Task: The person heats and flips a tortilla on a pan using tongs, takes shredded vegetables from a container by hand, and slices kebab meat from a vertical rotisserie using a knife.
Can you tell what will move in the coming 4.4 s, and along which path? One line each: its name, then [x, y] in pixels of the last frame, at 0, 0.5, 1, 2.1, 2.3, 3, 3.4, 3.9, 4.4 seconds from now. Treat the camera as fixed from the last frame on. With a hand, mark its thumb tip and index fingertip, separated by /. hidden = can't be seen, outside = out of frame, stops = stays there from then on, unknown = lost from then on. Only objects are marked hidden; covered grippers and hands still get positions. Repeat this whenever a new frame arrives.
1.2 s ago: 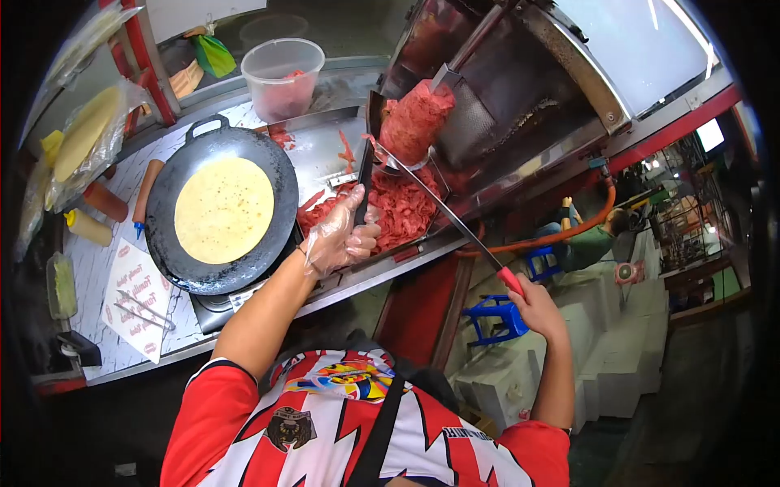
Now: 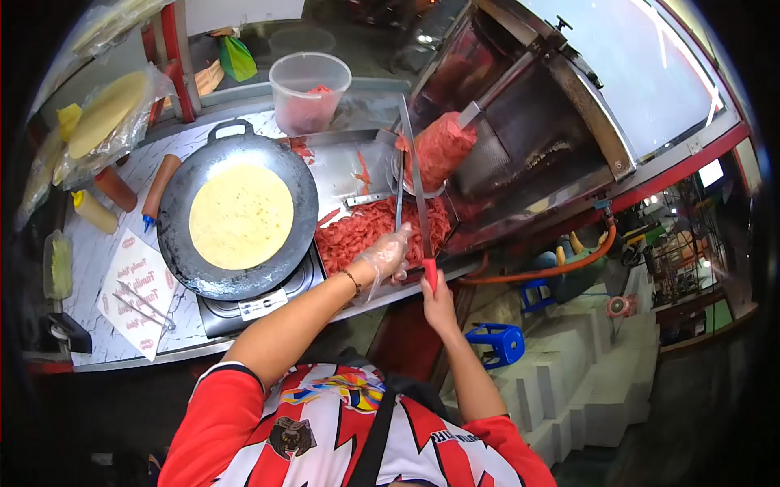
long red-handled knife: [419, 195] [454, 249] [459, 165] [428, 187] [421, 156] [456, 248] [459, 250] [465, 251] [452, 148]
black-handled metal blade: [400, 197] [393, 190] [393, 211] [402, 198] [402, 194] [391, 183] [391, 185] [390, 185] [400, 217]
left hand: [409, 219]/[409, 249] [385, 203]/[389, 232] [397, 250]/[395, 279] [413, 232]/[407, 257] [413, 228]/[408, 253] [387, 200]/[390, 227] [383, 202]/[386, 231] [384, 210]/[384, 241] [408, 259]/[407, 285]
right hand: [424, 279]/[426, 270] [494, 329]/[495, 318] [459, 272]/[457, 268] [419, 271]/[424, 258] [423, 249]/[426, 242] [491, 329]/[492, 315] [500, 328]/[503, 321] [509, 328]/[509, 316] [451, 247]/[449, 244]

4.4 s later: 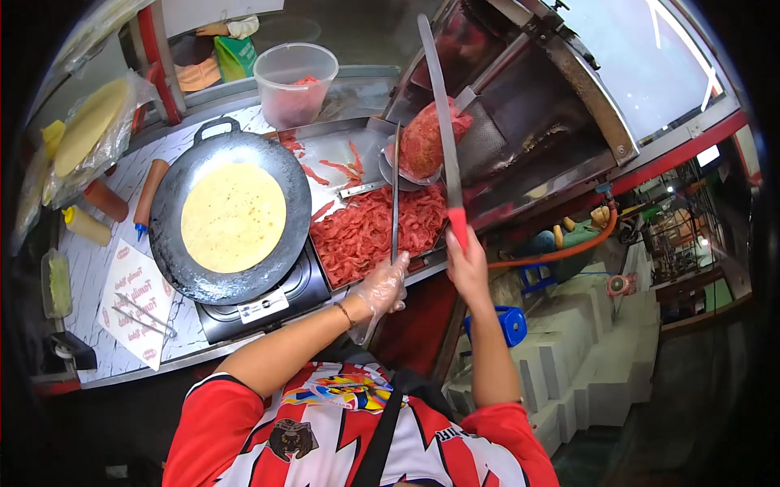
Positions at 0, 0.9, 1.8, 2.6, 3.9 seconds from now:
long red-handled knife: [446, 134] [424, 156] [421, 187] [419, 193] [422, 146]
black-handled metal blade: [396, 207] [395, 186] [393, 171] [392, 174] [394, 184]
left hand: [407, 250]/[406, 277] [406, 222]/[403, 250] [393, 189]/[400, 221] [395, 187]/[403, 217] [406, 225]/[405, 254]
right hand: [449, 235]/[448, 232] [416, 243]/[420, 236] [445, 270]/[448, 265] [445, 268]/[451, 263] [418, 239]/[419, 231]

